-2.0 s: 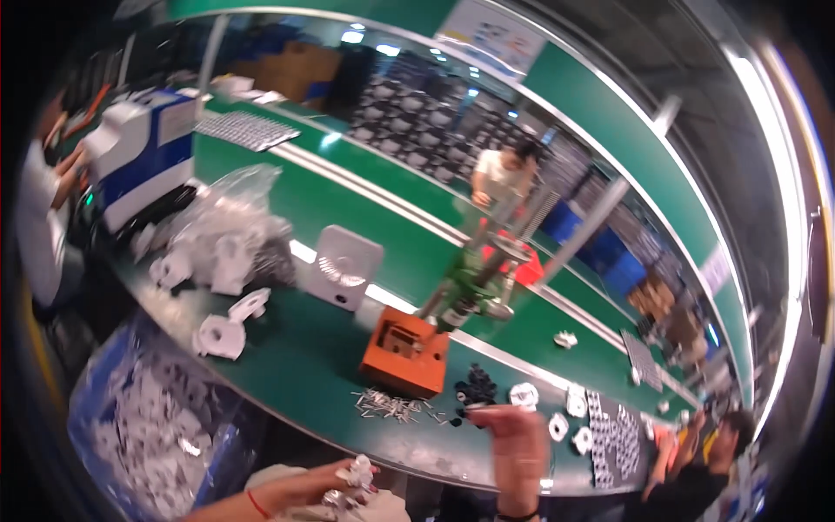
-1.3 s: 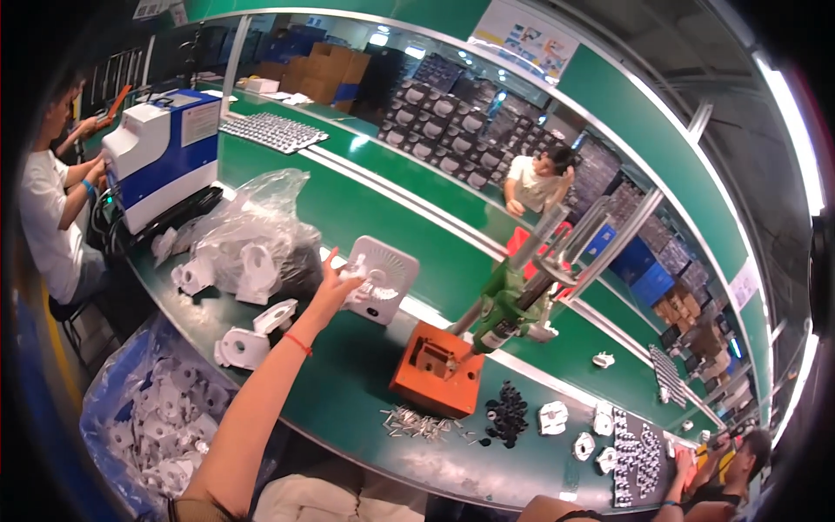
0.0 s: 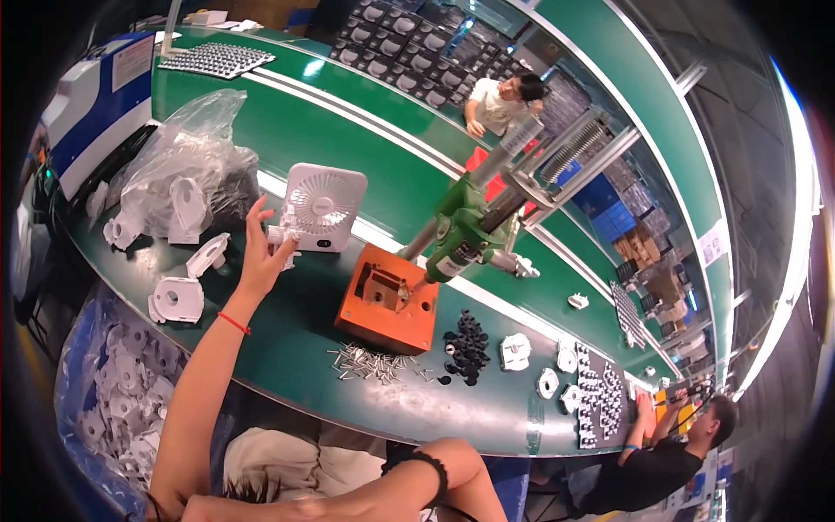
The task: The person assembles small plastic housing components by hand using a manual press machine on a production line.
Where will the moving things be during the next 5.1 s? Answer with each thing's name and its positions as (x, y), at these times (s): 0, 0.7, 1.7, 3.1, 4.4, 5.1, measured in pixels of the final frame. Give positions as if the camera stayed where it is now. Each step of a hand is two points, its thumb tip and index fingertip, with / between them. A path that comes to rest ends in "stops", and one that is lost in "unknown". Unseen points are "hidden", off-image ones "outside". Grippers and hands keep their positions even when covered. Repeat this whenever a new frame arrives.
white plastic housing assembly: (283, 240) (287, 238) (393, 312) (394, 301) stops
left hand: (291, 240)/(265, 199) (302, 243)/(269, 202) (386, 338)/(398, 286) (391, 315)/(402, 283) stops
right hand: outside (722, 434)/(693, 517) (434, 389)/(442, 379) (415, 301)/(420, 290) (428, 307)/(432, 289) (416, 305)/(420, 299)

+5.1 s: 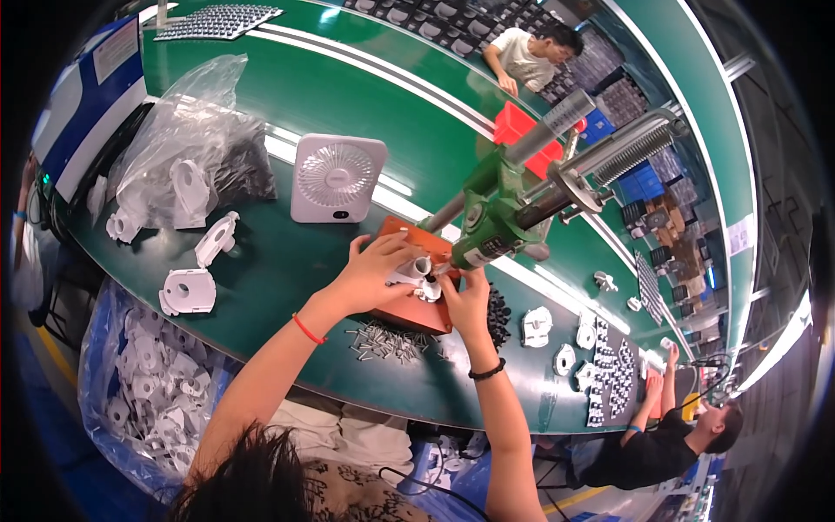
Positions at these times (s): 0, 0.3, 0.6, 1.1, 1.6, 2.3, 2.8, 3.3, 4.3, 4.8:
white plastic housing assembly: (419, 277) (439, 276) (445, 278) (455, 279) (439, 282) (286, 484) (545, 285) (593, 314) stops
white plastic housing: (188, 291) (188, 291) (188, 291) (188, 291) (188, 291) (188, 291) (188, 291) (259, 318) (404, 367) (425, 309)
small white plastic cover: (538, 326) (538, 326) (538, 326) (538, 326) (538, 326) (538, 326) (538, 326) (535, 321) (418, 381) (443, 320)
metal press lever with red knob: (558, 189) (558, 189) (558, 189) (615, 206) (539, 331) (560, 188) stops
left hand: (410, 290)/(422, 256) (406, 292)/(418, 259) (404, 289)/(415, 254) (405, 291)/(421, 255) (408, 290)/(419, 255) (449, 324)/(444, 301) (214, 301)/(168, 262) (240, 301)/(240, 297) (400, 329)/(414, 318) (426, 336)/(435, 280)
right hand: (441, 277)/(445, 271) (433, 289)/(436, 280) (521, 230)/(514, 227) (671, 148)/(650, 157) (521, 434)/(508, 416) (523, 312)/(503, 319) (539, 257)/(532, 258) (518, 333)/(540, 308) (410, 388)/(420, 344) (468, 332)/(480, 308)

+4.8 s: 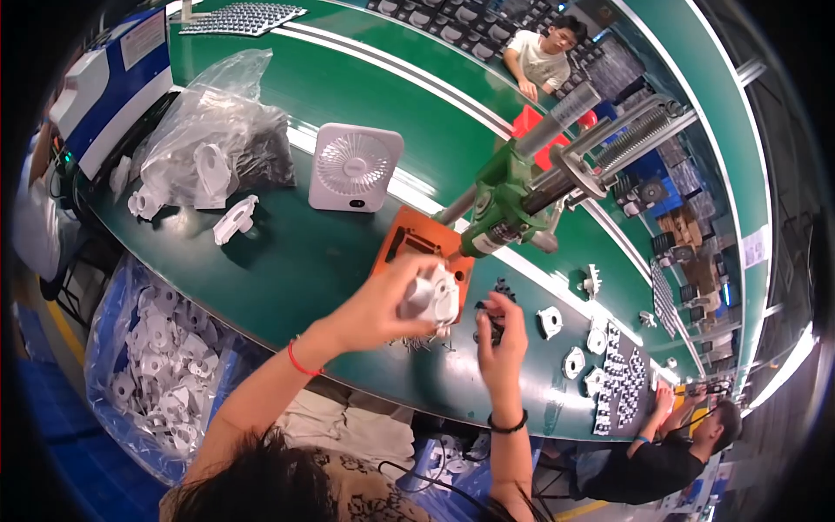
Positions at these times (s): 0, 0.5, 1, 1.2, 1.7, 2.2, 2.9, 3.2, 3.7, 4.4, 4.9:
white plastic housing: (432, 295) (436, 266) (428, 265) (427, 265) (428, 266) (428, 267) (427, 265) (429, 266) stops
small white plastic cover: (445, 298) (445, 274) (436, 275) (434, 275) (435, 275) (435, 276) (432, 275) (435, 276) (435, 277) (434, 276) (441, 276)
small black plastic cap: hidden (497, 296) (448, 263) stops
left hand: (431, 322)/(443, 268) (431, 290)/(443, 246) (423, 286)/(433, 249) (423, 285)/(436, 249) (425, 287)/(439, 250) (424, 284)/(438, 249) (426, 286)/(438, 248) (426, 285)/(437, 250) (427, 284)/(438, 250) (427, 284)/(439, 248) (429, 277)/(441, 243)
right hand: (476, 325)/(489, 301) (494, 301)/(502, 300) (447, 269)/(453, 268) (449, 274)/(453, 267) (456, 352)/(466, 346) (480, 311)/(481, 308) (452, 271)/(459, 261) (457, 271)/(466, 260) (458, 265)/(461, 246) (456, 262)/(457, 245) (532, 227)/(531, 216)

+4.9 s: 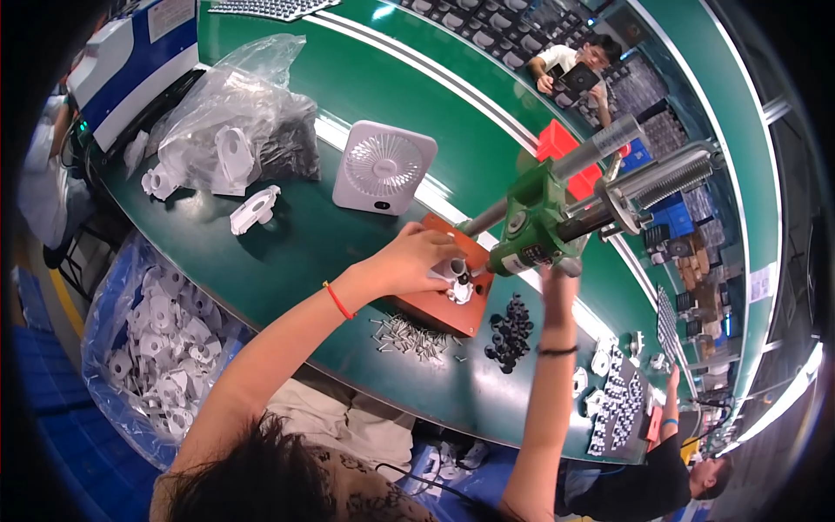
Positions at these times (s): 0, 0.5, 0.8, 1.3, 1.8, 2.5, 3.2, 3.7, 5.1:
white plastic housing: (454, 278) (449, 290) (459, 291) (439, 267) (395, 113) (408, 222) stops
white plastic housing: (159, 181) (159, 181) (159, 181) (159, 181) (159, 181) (157, 176) (344, 313) (381, 365) (414, 353)
small white plastic cover: (462, 291) (456, 301) (465, 302) (436, 213) (400, 116) (403, 224) (403, 224) (403, 224) hidden
small white plastic cover: (579, 382) hidden hidden hidden hidden hidden (529, 354) (414, 359) (422, 348)
metal press lever with red knob: (599, 206) (633, 295) (570, 301) (617, 193) (598, 209) stops
left hand: (445, 287)/(460, 255) (445, 293)/(459, 265) (452, 283)/(464, 256) (465, 241)/(468, 229) (409, 111)/(406, 101) (173, 156)/(162, 144) (331, 304)/(358, 302) (399, 346)/(414, 342) (418, 366)/(427, 323)
right hand: (550, 247)/(550, 235) (703, 294)/(698, 261) (511, 422)/(507, 399) (673, 182)/(658, 159) (592, 297)/(595, 286) (560, 356)/(579, 354) (515, 378)/(562, 339) (412, 394)/(391, 360) (469, 356)/(486, 314)

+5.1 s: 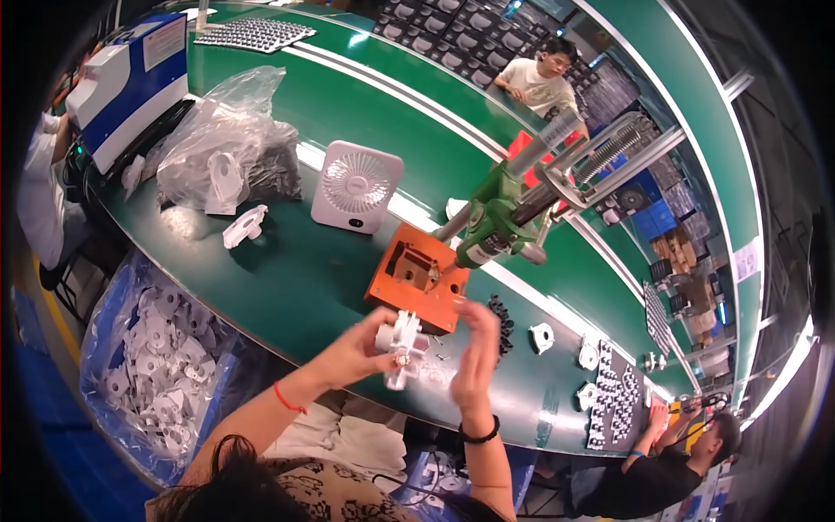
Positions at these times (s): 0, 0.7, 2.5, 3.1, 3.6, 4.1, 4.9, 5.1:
white plastic housing: (401, 347) (428, 279) stops
small white plastic cover: (410, 347) (437, 292) stops
small black plastic cap: hidden (476, 318) (449, 278) stops
left hand: (404, 359)/(411, 320) (415, 296)/(435, 259) (420, 290)/(431, 262) stops
right hand: (452, 345)/(465, 306) (479, 320)/(484, 316) (458, 274)/(466, 269) (454, 349)/(461, 342) (436, 362)/(446, 351) (457, 353)/(460, 351) stops

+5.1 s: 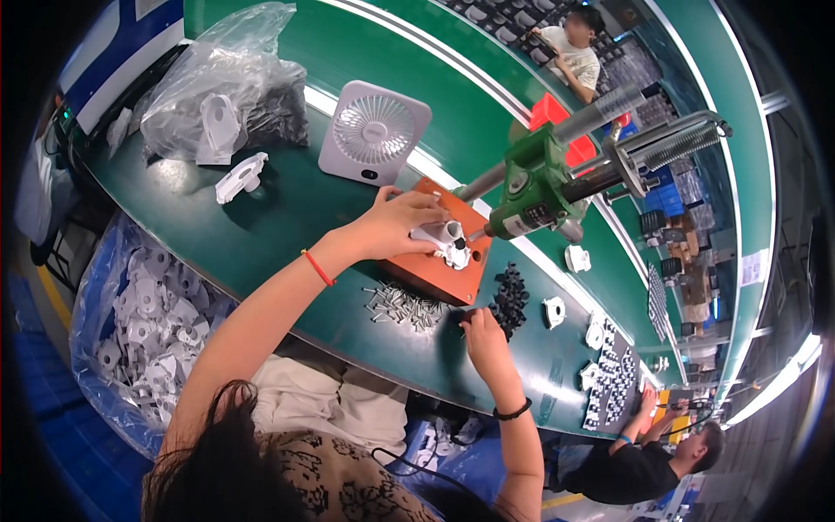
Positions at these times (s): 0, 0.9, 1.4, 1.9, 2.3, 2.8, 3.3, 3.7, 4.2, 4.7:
white plastic housing: (445, 243) (443, 242) (441, 241) (465, 253) (444, 243) (452, 239) (461, 124) (475, 145) stops
white plastic housing: (241, 177) (241, 177) (241, 177) (241, 177) (241, 177) (241, 177) (241, 177) (241, 177) (353, 254) (411, 323)
small white plastic cover: (457, 256) (454, 253) (451, 252) (479, 262) (464, 253) (471, 248) (465, 120) (499, 139) stops
small white plastic cover: (553, 312) (553, 312) (553, 312) (553, 312) (553, 312) (553, 312) (553, 312) (545, 317) (523, 325) (423, 330)
metal press lever with red knob: (599, 174) (599, 174) (599, 174) (618, 183) (578, 299) (647, 209) (595, 171) stops
left hand: (430, 250)/(445, 220) (430, 254)/(443, 221) (429, 252)/(444, 221) (452, 265)/(472, 234) (435, 257)/(451, 224) (452, 225)/(463, 215) (458, 109)/(455, 102) (334, 145)/(320, 113) (325, 238)/(353, 206) (408, 329)/(439, 297)
right hand: (463, 325)/(472, 318) (469, 246)/(474, 234) (470, 262)/(469, 244) (651, 118)/(635, 114) (599, 405)/(563, 407) (702, 211)/(706, 183) (547, 272)/(566, 256) (534, 313)/(557, 298) (519, 336)/(553, 291) (410, 345)/(435, 294)

